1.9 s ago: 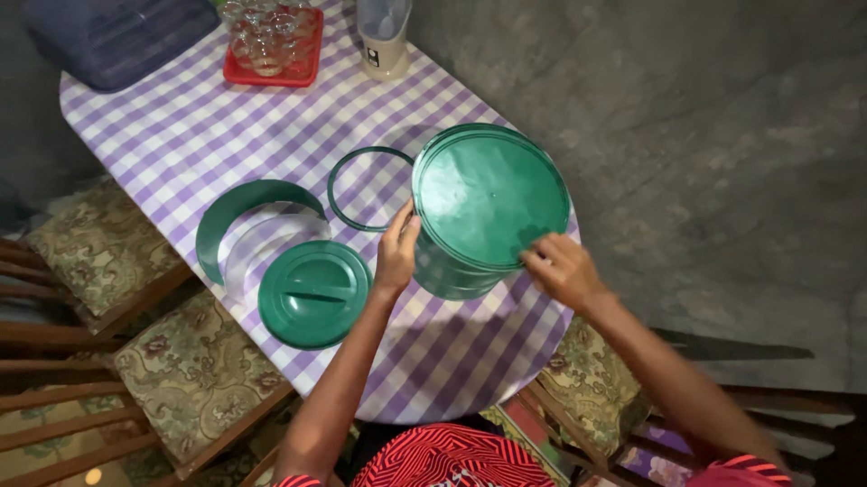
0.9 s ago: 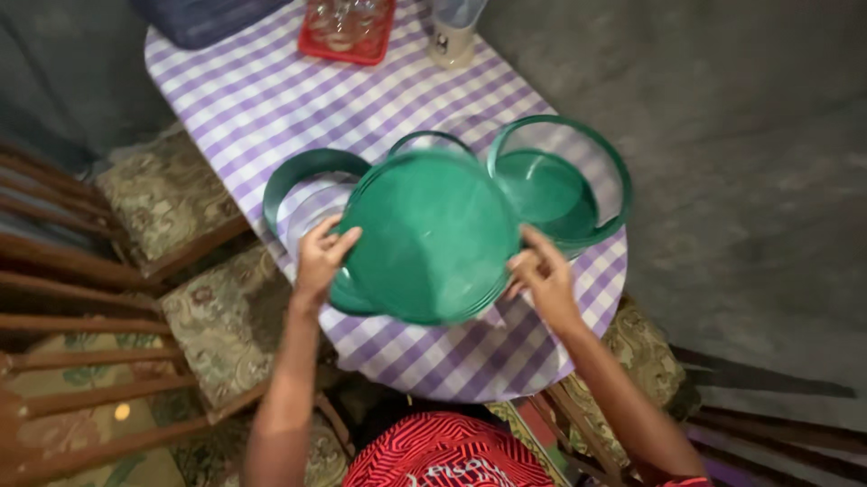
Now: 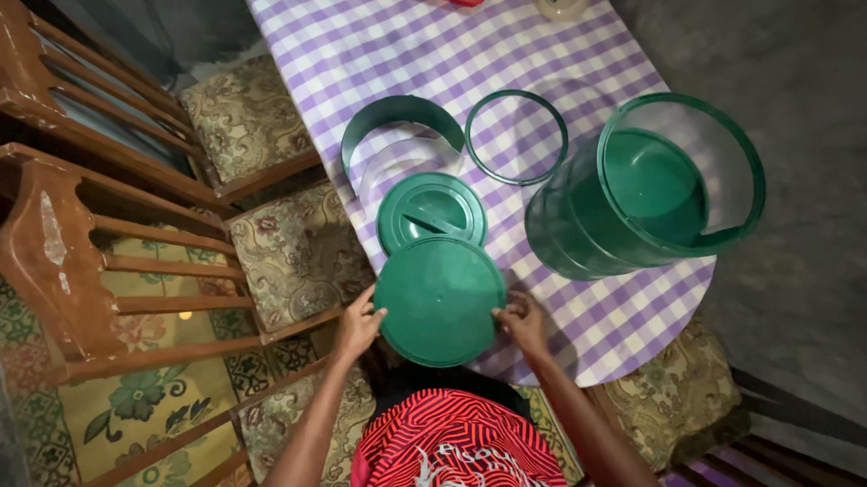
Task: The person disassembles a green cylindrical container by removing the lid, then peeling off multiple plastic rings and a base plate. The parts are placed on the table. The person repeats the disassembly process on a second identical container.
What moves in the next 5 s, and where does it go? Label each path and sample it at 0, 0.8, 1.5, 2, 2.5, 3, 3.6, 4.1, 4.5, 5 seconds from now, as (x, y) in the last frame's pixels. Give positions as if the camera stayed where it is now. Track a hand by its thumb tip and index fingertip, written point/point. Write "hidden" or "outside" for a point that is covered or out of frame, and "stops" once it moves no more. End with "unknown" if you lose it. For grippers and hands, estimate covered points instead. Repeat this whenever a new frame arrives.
flat round green plate: (439, 300) (443, 232) (441, 236) (476, 268) (526, 311) (471, 256) (444, 237) (440, 239) (437, 232) (438, 225)
green lid with handle: (431, 212) hidden hidden (423, 223) (440, 228) (408, 221) hidden hidden hidden hidden
left hand: (384, 310)/(375, 283) (395, 249)/(383, 226) (399, 252)/(384, 233) (406, 251)/(411, 248) (437, 284)/(443, 271) (404, 282)/(406, 272) (396, 255)/(385, 239) (395, 251)/(382, 236) (392, 243)/(382, 228) (438, 235)/(433, 210)
right hand: (495, 312)/(507, 294) (492, 242)/(498, 228) (484, 235)/(493, 232) (529, 273)/(531, 264) (559, 322)/(553, 310) (520, 276)/(519, 268) (488, 250)/(501, 241) (495, 246)/(502, 237) (491, 242)/(494, 228) (514, 243)/(517, 234)

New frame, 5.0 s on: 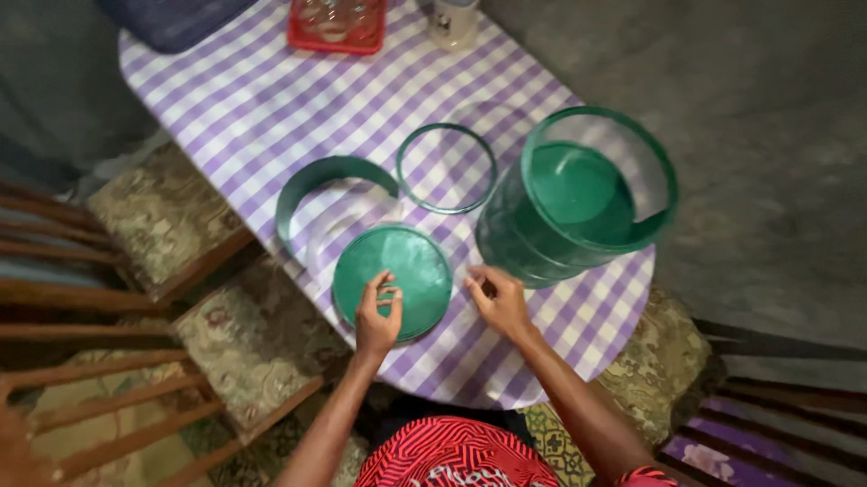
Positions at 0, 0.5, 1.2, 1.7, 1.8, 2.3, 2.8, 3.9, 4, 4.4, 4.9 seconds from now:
green cylindrical tiered container: (569, 203) (578, 201) (595, 216) (583, 213) (584, 211) (568, 200) (558, 204) (542, 206) stops
clear curved plastic panel: (634, 153) (634, 153) (634, 153) (634, 153) (634, 153) (634, 153) (634, 153) (547, 267) (551, 266) (540, 259) (537, 259)
green plastic rim ring: (599, 179) (610, 177) (621, 195) (611, 194) (611, 191) (586, 185) (577, 186) (559, 186) (559, 186) (566, 181) (571, 186)
left hand: (399, 292)/(388, 269) (512, 268)/(513, 241) (543, 273)/(531, 235) (555, 269)/(537, 217) (548, 258)/(531, 209) (498, 226)/(498, 201) (486, 202)/(487, 190) (535, 275)/(529, 266) (557, 280)/(553, 268) (627, 259)/(616, 251) (630, 247)/(619, 245)
right hand: (475, 278)/(475, 269) (594, 246)/(605, 240) (529, 177)/(555, 164) (613, 273)/(607, 259) (606, 268)/(602, 255) (517, 214)/(524, 214) (580, 226)/(581, 207) (657, 210)/(644, 182) (658, 210)/(646, 181) (667, 206)/(656, 175) (652, 205)/(655, 178)

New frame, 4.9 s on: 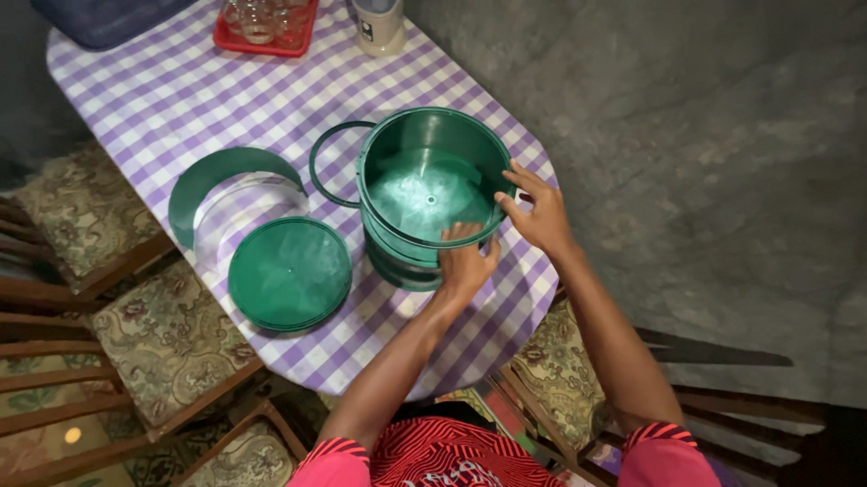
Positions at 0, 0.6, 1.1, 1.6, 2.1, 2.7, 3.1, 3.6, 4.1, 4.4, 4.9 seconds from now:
clear curved plastic panel: (425, 252) (439, 256) (412, 254) (399, 249) (380, 238) (374, 230) (374, 222) (378, 211) (364, 207) (369, 209) (372, 206)
left hand: (493, 237)/(484, 234) (413, 256)/(412, 250) (391, 246)/(391, 240) (376, 227)/(379, 221) (378, 228)/(384, 219) (371, 213)/(374, 206) (370, 193)/(374, 186) (377, 168)/(377, 158) (373, 188)/(367, 177) (371, 176)/(370, 165) (381, 155)/(386, 152)
right hand: (501, 194)/(506, 170) (508, 193)/(508, 169) (510, 193)/(503, 171) (509, 198)/(501, 171) (383, 229)/(398, 221) (386, 233)/(400, 224) stops

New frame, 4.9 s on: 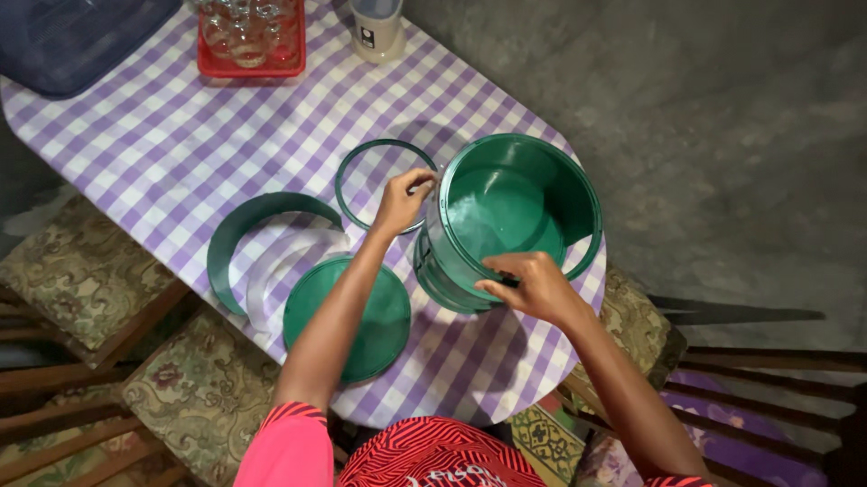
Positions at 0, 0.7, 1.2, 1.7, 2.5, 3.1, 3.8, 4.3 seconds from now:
clear curved plastic panel: (443, 248) (446, 244) (436, 263) (423, 280) (347, 351) (280, 329) (280, 277) (275, 268)
left hand: (431, 183)/(435, 178) (457, 165)/(465, 160) (423, 181)/(429, 179) (405, 207)/(409, 201) (382, 266)/(389, 262) (244, 334)/(270, 315) (279, 332)/(267, 322) (266, 329)/(256, 322)
right hand: (479, 287)/(486, 263) (489, 295)/(493, 270) (509, 302)/(511, 281) (504, 291)/(506, 276) (403, 304)/(382, 280) (372, 281)/(365, 274) (360, 240)/(359, 237) (353, 240)/(344, 233)

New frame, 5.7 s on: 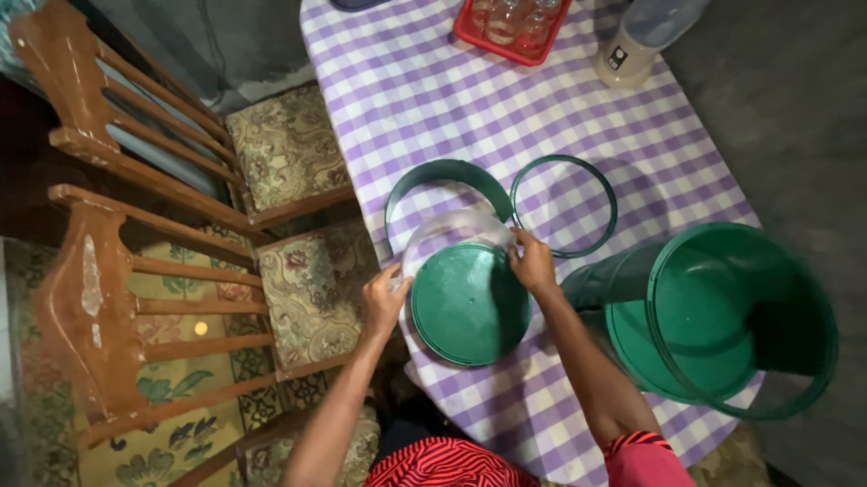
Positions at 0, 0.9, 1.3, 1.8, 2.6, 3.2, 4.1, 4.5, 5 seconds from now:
green cylindrical tiered container: (688, 318) (688, 318) (705, 307) (702, 306) (704, 316) (702, 317) (717, 323) (713, 326) (706, 326)
left hand: (411, 278)/(397, 263) (565, 287)/(568, 240) (628, 279)/(640, 230) (629, 285)/(631, 235) (647, 278)/(648, 232) (640, 278)/(640, 235) (651, 357)/(650, 262) (650, 338)/(658, 260) (645, 311)/(672, 231)
right hand: (512, 247)/(513, 229) (588, 299)/(604, 296) (640, 284)/(666, 258) (633, 294)/(651, 270) (627, 301)/(655, 267) (632, 300)/(655, 267) (674, 358)/(689, 334) (650, 296)/(683, 270) (645, 305)/(677, 286)

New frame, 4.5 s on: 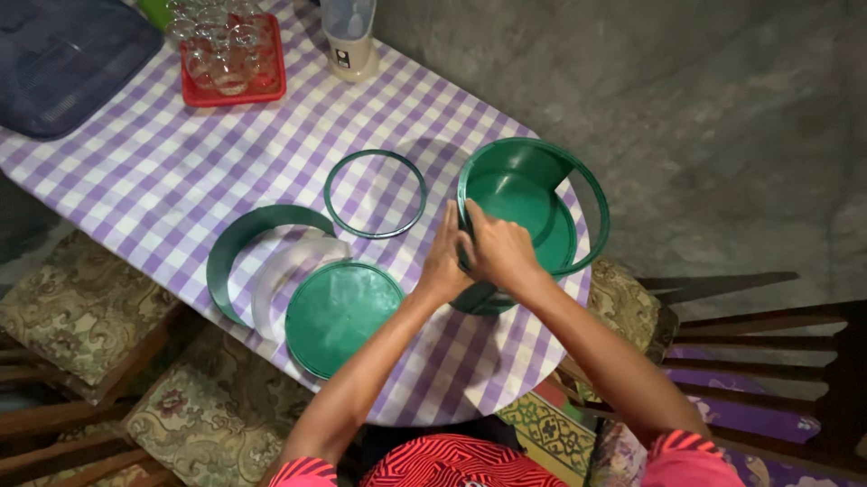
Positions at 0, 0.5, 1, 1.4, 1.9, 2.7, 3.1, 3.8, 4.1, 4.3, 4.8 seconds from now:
green cylindrical tiered container: (520, 225) (516, 228) (519, 240) (513, 248) (509, 245) (512, 248) (513, 249) stops
green plastic rim ring: (534, 207) (534, 206) (542, 202) (535, 211) (531, 223) (524, 225) (528, 228) (530, 223) (537, 228) (530, 231) (531, 233)
left hand: (489, 263)/(452, 203) (472, 246)/(446, 176) (495, 266)/(451, 180) (469, 239)/(453, 176) (453, 235)/(458, 178) (451, 215)/(452, 189) (452, 211)/(456, 190) (461, 209)/(461, 189) (452, 204)/(459, 191) (454, 174)/(456, 177) (532, 169)/(533, 159)
right hand: (460, 235)/(468, 200) (462, 244)/(473, 215) (471, 228)/(478, 217) (473, 238)/(467, 239) (502, 170)/(478, 151) (479, 176)/(474, 161) (493, 176)/(484, 155) (501, 161)/(495, 142) (525, 174)/(516, 147) (568, 178)/(563, 145) (580, 188)/(582, 179)

